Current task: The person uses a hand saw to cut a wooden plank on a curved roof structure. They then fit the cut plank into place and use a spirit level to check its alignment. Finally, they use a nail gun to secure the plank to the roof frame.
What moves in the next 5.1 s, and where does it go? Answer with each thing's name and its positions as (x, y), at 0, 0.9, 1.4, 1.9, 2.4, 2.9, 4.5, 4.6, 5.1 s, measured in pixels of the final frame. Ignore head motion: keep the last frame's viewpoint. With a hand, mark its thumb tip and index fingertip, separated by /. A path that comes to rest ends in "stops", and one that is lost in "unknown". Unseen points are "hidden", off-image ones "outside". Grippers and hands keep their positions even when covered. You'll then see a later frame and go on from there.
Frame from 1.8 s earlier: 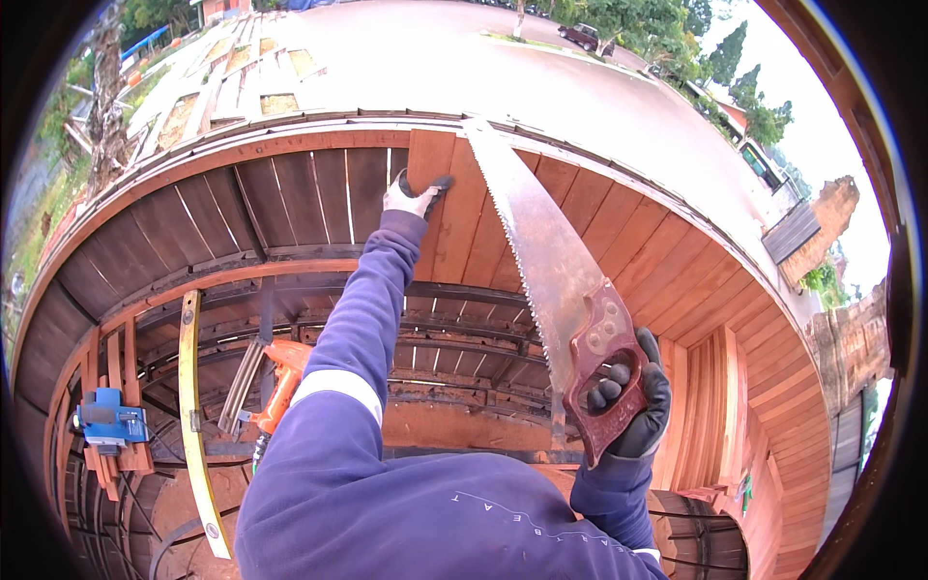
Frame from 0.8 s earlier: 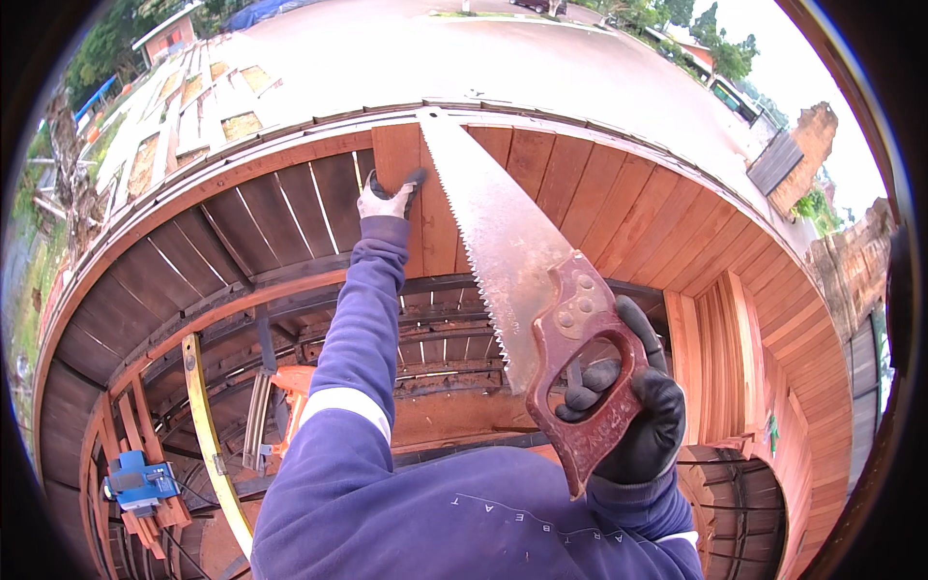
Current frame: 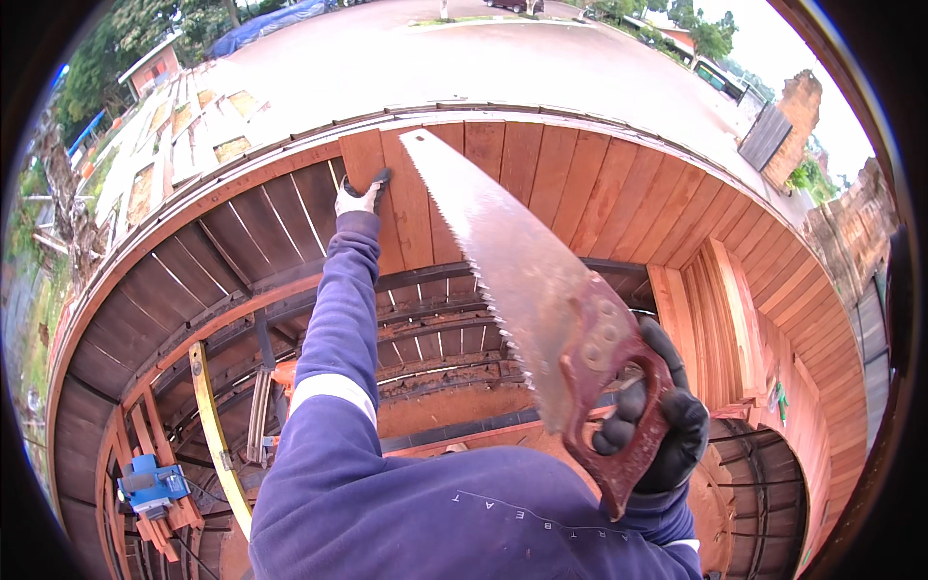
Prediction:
hand saw: (534, 304) (730, 435) (678, 457) (666, 465) (655, 484) (663, 484) (670, 465) (672, 459) (662, 448)
reddish wooden plank: (370, 196) (580, 366) (539, 409) (532, 406) (531, 403) (531, 399) (523, 394) (524, 394) (529, 402)
left hand: (380, 181)/(359, 171) (590, 391)/(579, 347) (585, 418)/(588, 370) (602, 388)/(584, 371) (605, 371)/(587, 373) (596, 368)/(579, 363) (588, 365)/(570, 358) (588, 365)/(571, 358) (598, 371)/(580, 365)
right hand: (681, 393)/(648, 327) (725, 529)/(744, 494) (681, 513)/(690, 486) (664, 525)/(677, 495) (647, 552)/(664, 522) (656, 551)/(673, 521) (655, 521)/(671, 495) (658, 512)/(673, 488) (653, 508)/(668, 478)

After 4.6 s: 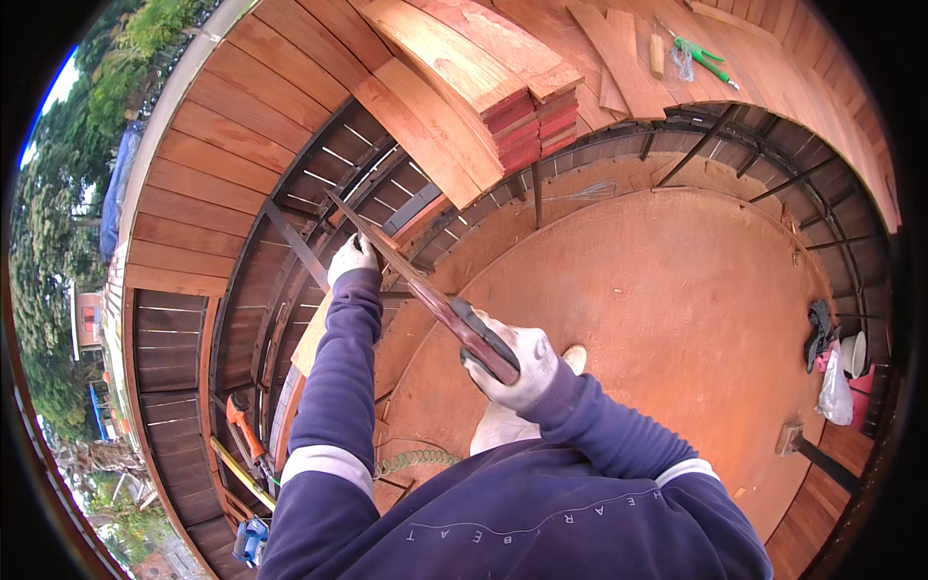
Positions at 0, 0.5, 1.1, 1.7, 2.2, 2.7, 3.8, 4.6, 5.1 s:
hand saw: (420, 287) (411, 278) (439, 302) (451, 302) (453, 296) (408, 267) (443, 283) (465, 320) (468, 305)
reddish wooden plank: (328, 307) (336, 311) (341, 310) (348, 304) (349, 305) (345, 301) (345, 302) (335, 299) (345, 303)
left hand: (363, 232)/(359, 235) (370, 230)/(366, 235) (373, 228)/(375, 236) (376, 224)/(380, 231) (378, 224)/(382, 232) (400, 251)/(362, 227) (399, 258)/(366, 235) (390, 261)/(353, 238) (400, 259)/(365, 239)
right hand: (472, 364)/(468, 319) (474, 357)/(464, 305) (513, 382)/(498, 328) (532, 397)/(528, 345) (534, 379)/(522, 332) (474, 327)/(463, 279) (514, 353)/(506, 308) (527, 389)/(520, 340) (540, 376)/(531, 334)

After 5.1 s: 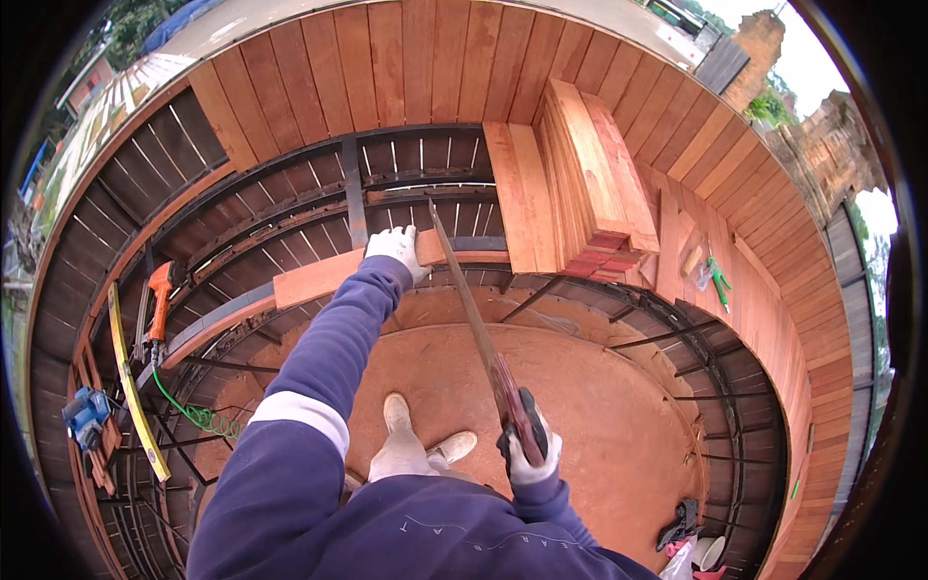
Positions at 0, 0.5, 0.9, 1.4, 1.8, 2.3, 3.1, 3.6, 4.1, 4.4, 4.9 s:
hand saw: (483, 341) (487, 341) (476, 314) (482, 338) (472, 300) (472, 300) (468, 281) (467, 278) (468, 271) (487, 357) (488, 361)
right hand: (506, 425)/(518, 389) (513, 433)/(529, 395) (507, 399)/(514, 364) (502, 419)/(514, 383) (492, 376)/(505, 339) (498, 386)/(507, 348) (490, 356)/(502, 323) (479, 349)/(497, 317) (486, 353)/(499, 321) (515, 450)/(523, 418) (514, 449)/(525, 415)

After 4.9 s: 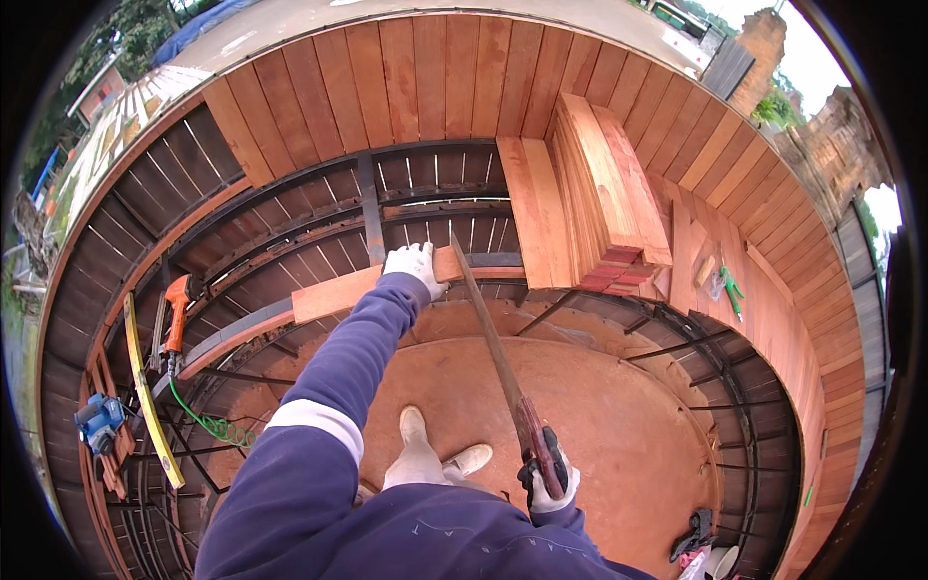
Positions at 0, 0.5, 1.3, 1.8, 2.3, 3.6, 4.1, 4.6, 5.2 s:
hand saw: (503, 374) (505, 381) (483, 319) (486, 315) (484, 310) (486, 312) (484, 325) (575, 414) (588, 509)
reddish wooden plank: (370, 284) (370, 283) (366, 284) (371, 280) (372, 281) (374, 281) (369, 283) (362, 278) (352, 263)
left hand: (443, 283)/(425, 248) (443, 283)/(425, 248) (440, 284)/(421, 248) (446, 283)/(427, 250) (446, 284)/(428, 252) (446, 283)/(428, 248) (443, 286)/(424, 250) (438, 280)/(420, 240) (394, 275)/(386, 234)
right hand: (529, 460)/(540, 427) (530, 467)/(540, 435) (503, 405)/(515, 371) (510, 410)/(522, 375) (513, 405)/(522, 370) (507, 396)/(519, 361) (506, 406)/(516, 372) (596, 502)/(611, 466) (580, 519)/(586, 514)

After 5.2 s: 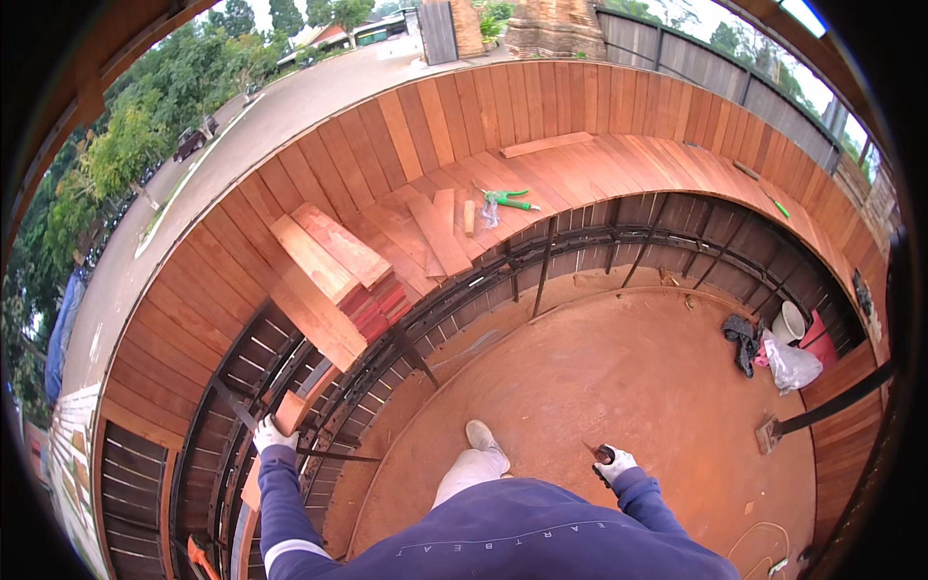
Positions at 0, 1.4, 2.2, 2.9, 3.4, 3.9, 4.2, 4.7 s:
hand saw: (594, 451) hidden (608, 371) (580, 438) (527, 452) (441, 458) (442, 441) (358, 414)
reddish wooden plank: (267, 449) (430, 249) (352, 454) (265, 474) (264, 465) (277, 452) stops
reddish wooden plank: (438, 232) (438, 271) (368, 426) (289, 444) (279, 461) (289, 454) stops
left hand: (297, 435)/(270, 414) (444, 234)/(405, 232) (388, 432)/(350, 400) (293, 461)/(269, 434) (296, 441)/(270, 414) (308, 432)/(282, 410) (313, 424)/(286, 400) (315, 413)/(283, 399)
right hand: (594, 465)/(599, 455) (630, 434)/(631, 436) (602, 383)/(604, 382) (583, 437)/(587, 433) (544, 457)/(541, 441) (497, 458)/(491, 438) (522, 441)/(511, 417) (420, 453)/(408, 420)

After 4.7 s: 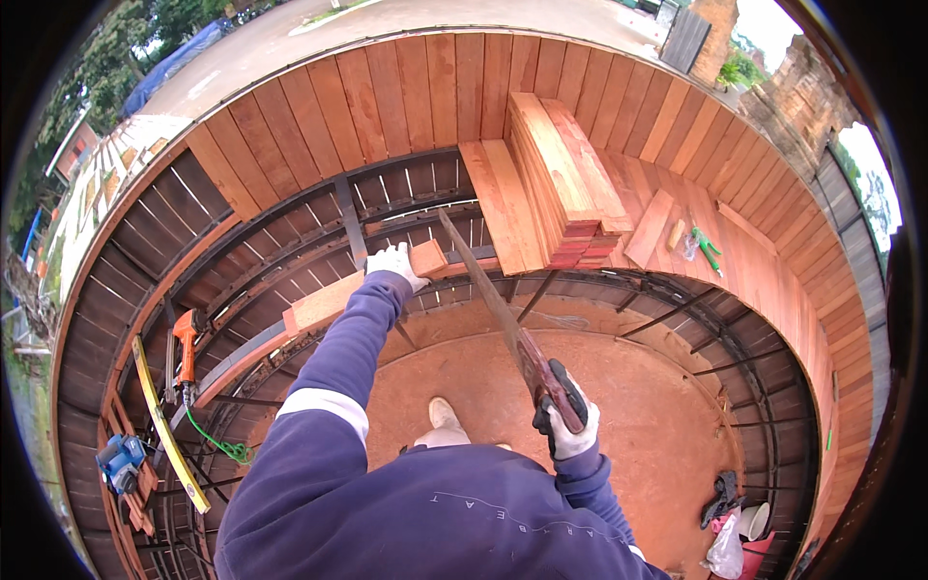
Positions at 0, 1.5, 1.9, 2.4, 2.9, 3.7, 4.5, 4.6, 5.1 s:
hand saw: (512, 329) (490, 331) (483, 329) (481, 328) (495, 348) (463, 286) (483, 311) (470, 281) (462, 276)
right hand: (548, 406)/(553, 367) (518, 406)/(525, 368) (509, 407)/(515, 371) (511, 402)/(518, 365) (523, 417)/(526, 380) (488, 356)/(497, 321) (505, 378)/(516, 342) (484, 345)/(498, 310) (490, 349)/(502, 316)

